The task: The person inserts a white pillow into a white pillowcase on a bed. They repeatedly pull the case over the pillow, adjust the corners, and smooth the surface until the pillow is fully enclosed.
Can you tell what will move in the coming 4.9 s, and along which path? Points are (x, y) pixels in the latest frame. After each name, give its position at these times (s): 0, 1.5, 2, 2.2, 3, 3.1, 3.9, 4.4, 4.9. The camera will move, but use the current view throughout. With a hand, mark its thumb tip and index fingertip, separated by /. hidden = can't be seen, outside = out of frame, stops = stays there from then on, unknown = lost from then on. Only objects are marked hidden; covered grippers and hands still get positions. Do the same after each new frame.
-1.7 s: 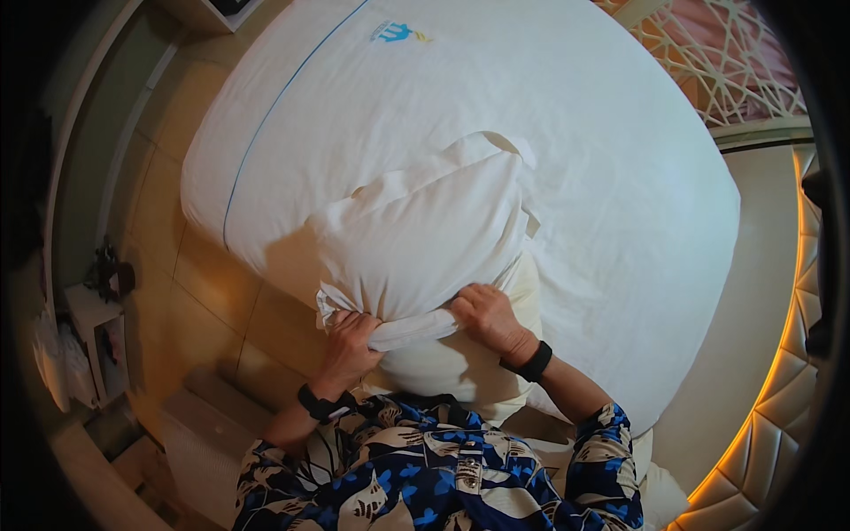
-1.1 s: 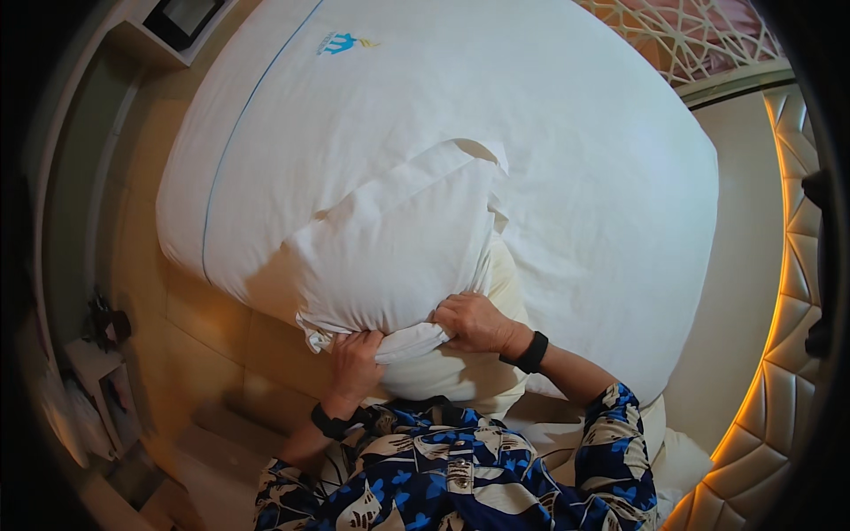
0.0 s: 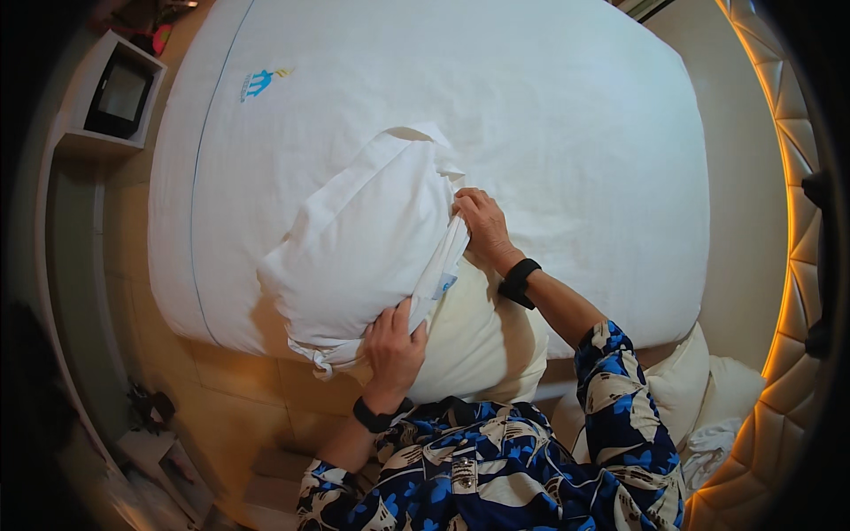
white pillowcase: (365, 246) (534, 106) (354, 128) (364, 139) (350, 163) (354, 169) (390, 218) (348, 210) (361, 218)
cream pillow: (436, 316) (561, 365) (473, 351) (466, 340) (437, 314) (439, 316) (460, 319) stops
left hand: (418, 324)/(409, 303) (476, 279)/(461, 254) (326, 241)/(308, 233) (309, 229)/(282, 219) (288, 226)/(270, 213) (293, 233)/(270, 217) (363, 321)/(346, 321) (390, 317)/(359, 301) (386, 316)/(366, 307)
right hand: (458, 221)/(458, 210) (598, 380)/(573, 375) (437, 391)/(432, 332) (424, 381)/(403, 343) (376, 310)/(355, 264) (372, 307)/(352, 261) (454, 260)/(431, 247) (394, 204)/(383, 186) (412, 213)/(409, 179)

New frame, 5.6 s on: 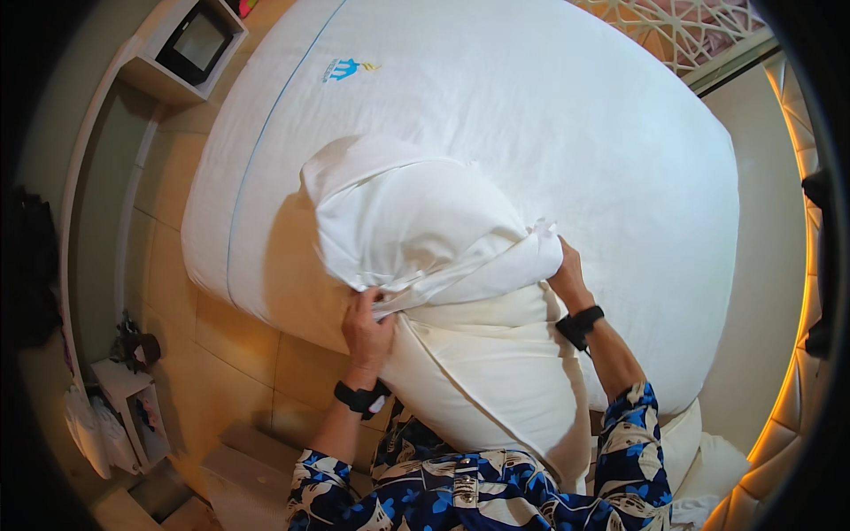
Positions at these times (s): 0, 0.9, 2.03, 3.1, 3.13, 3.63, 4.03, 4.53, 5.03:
white pillowcase: (418, 226) (389, 275) (486, 222) (435, 227) (432, 226) (440, 228) (440, 225) (435, 229) (456, 272)
cream pillow: (467, 325) (444, 354) (511, 341) (455, 312) (454, 310) (462, 321) (469, 317) (457, 301) (461, 324)
left hand: (386, 304)/(379, 290) (357, 344)/(352, 334) (405, 274)/(395, 258) (379, 308)/(372, 302) (380, 308)/(372, 301) (383, 302)/(386, 292) (401, 312)/(409, 320) (418, 321)/(411, 316) (385, 361)/(387, 353)
right hand: (538, 255)/(535, 246) (514, 325)/(511, 327) (586, 405)/(593, 388) (499, 406)/(499, 393) (513, 389)/(516, 377) (505, 354)/(506, 348) (483, 269)/(483, 250) (541, 227)/(546, 218) (520, 361)/(523, 345)

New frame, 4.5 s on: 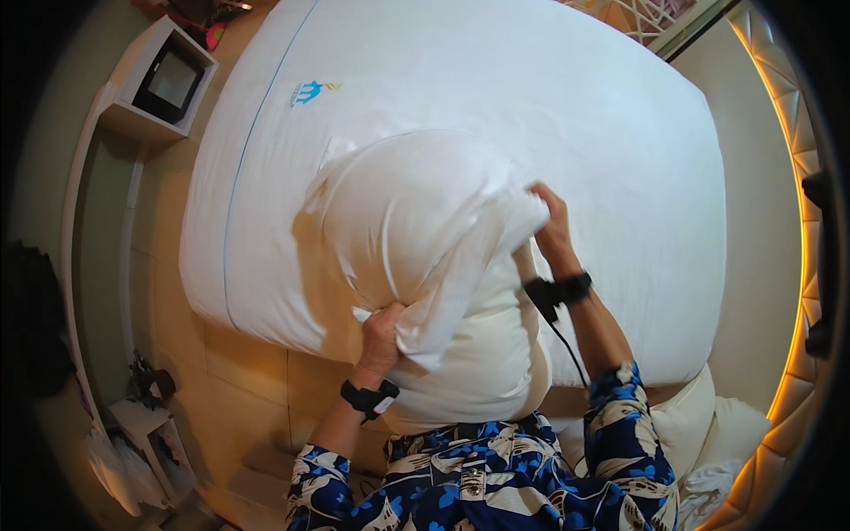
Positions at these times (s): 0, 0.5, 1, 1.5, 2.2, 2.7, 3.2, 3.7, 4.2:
white pillowcase: (414, 232) (443, 271) (445, 240) (435, 248) (437, 242) (444, 242) (437, 240) (443, 236) (444, 234)
cream pillow: (445, 299) (454, 320) (458, 310) (453, 312) (454, 314) (460, 314) (457, 313) (461, 312) (466, 306)
left hand: (411, 323)/(403, 319) (387, 365)/(388, 357) (399, 305)/(392, 287) (417, 348)/(412, 335) (419, 336)/(412, 323) (402, 320)/(395, 307) (413, 339)/(406, 326) (421, 330)/(414, 320) (421, 326)/(415, 313)
right hand: (517, 216)/(521, 206) (517, 349)/(517, 334) (519, 310)/(521, 297) (509, 313)/(508, 302) (508, 310)/(499, 302) (501, 303)/(495, 295) (490, 319)/(488, 308) (501, 317)/(495, 310) (509, 294)/(509, 289)

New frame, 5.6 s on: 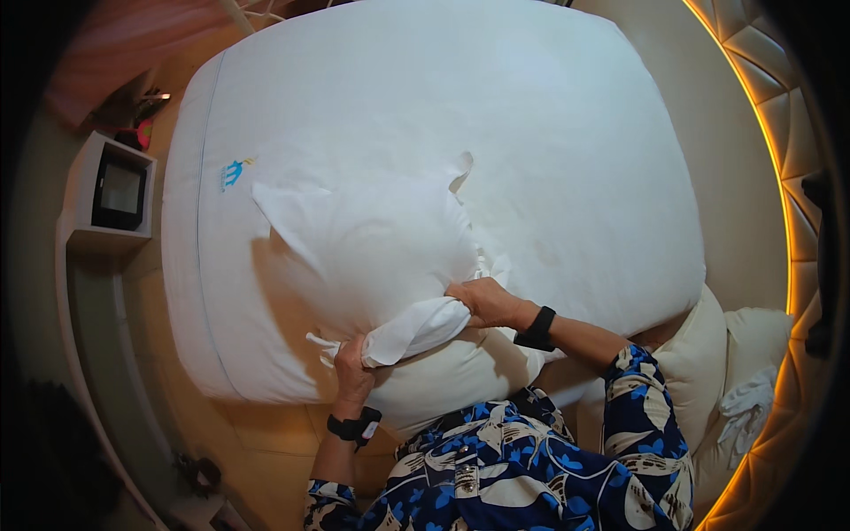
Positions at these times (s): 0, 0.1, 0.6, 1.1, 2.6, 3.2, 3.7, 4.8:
white pillowcase: (376, 265) (375, 266) (361, 260) (347, 263) (345, 269) (346, 255) (345, 241) (356, 243)
cream pillow: (414, 329) (412, 327) (397, 321) (386, 317) (388, 320) (391, 318) (395, 301) (405, 311)
left hand: (383, 350)/(377, 343) (388, 360)/(378, 354) (329, 344)/(317, 331) (313, 345)/(305, 339) (350, 360)/(336, 349) (363, 331)/(348, 319) (371, 298)/(360, 287) (382, 289)/(379, 285)
right hand: (453, 313)/(452, 302) (451, 323)/(450, 312) (395, 320)/(395, 315) (389, 321)/(382, 312) (407, 322)/(402, 307) (393, 318)/(390, 305) (402, 263)/(404, 245) (418, 271)/(418, 264)

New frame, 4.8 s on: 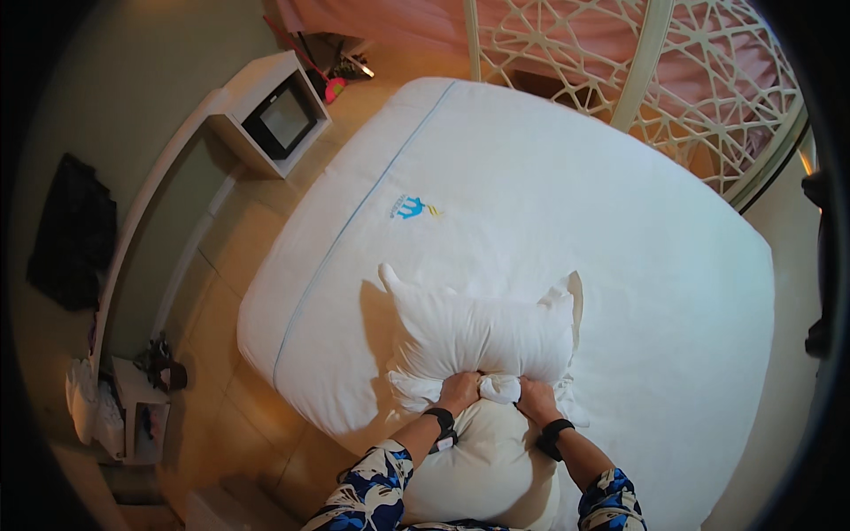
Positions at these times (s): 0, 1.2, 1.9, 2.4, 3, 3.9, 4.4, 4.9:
left hand: (481, 387)/(479, 382) (486, 394)/(488, 386) (478, 390)/(479, 383) (464, 407)/(474, 397) (435, 419)/(444, 412) (436, 410)/(433, 387) (433, 398)/(429, 384) (411, 350)/(411, 341)
right hand: (517, 391)/(520, 386) (521, 394)/(525, 391) (532, 389)/(536, 379) (522, 388)/(526, 385) (509, 407)/(520, 400) (527, 406)/(530, 394) (515, 416)/(520, 405) (509, 402)/(519, 395)

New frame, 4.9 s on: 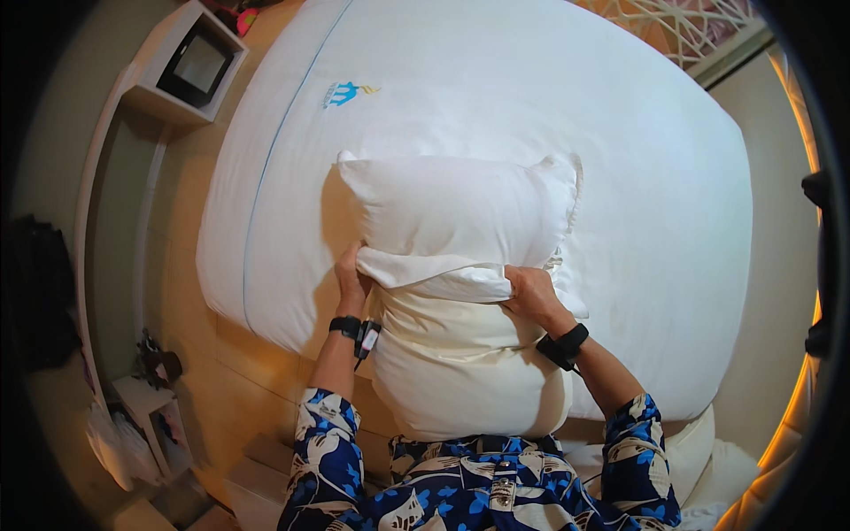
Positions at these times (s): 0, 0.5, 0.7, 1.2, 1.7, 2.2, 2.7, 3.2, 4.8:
white pillowcase: (458, 223) (448, 233) (448, 232) (452, 241) (454, 238) (466, 223) (459, 228) (457, 226) (458, 243)
cream pillow: (465, 308) (460, 309) (459, 309) (465, 316) (466, 314) (481, 316) (477, 322) (477, 315) (475, 334)
left hand: (369, 255)/(367, 244) (390, 319)/(384, 300) (386, 307)/(375, 292) (398, 314)/(392, 300) (397, 307)/(392, 293) (432, 278)/(437, 244) (440, 303)/(442, 290) (430, 284)/(443, 259) (428, 317)/(431, 298)
right hand: (496, 294)/(505, 284) (510, 278)/(516, 272) (518, 273)/(519, 260) (526, 288)/(522, 279) (519, 284)/(523, 269) (506, 282)/(512, 269) (506, 291)/(506, 277) (508, 273)/(503, 254) (485, 307)/(486, 290)

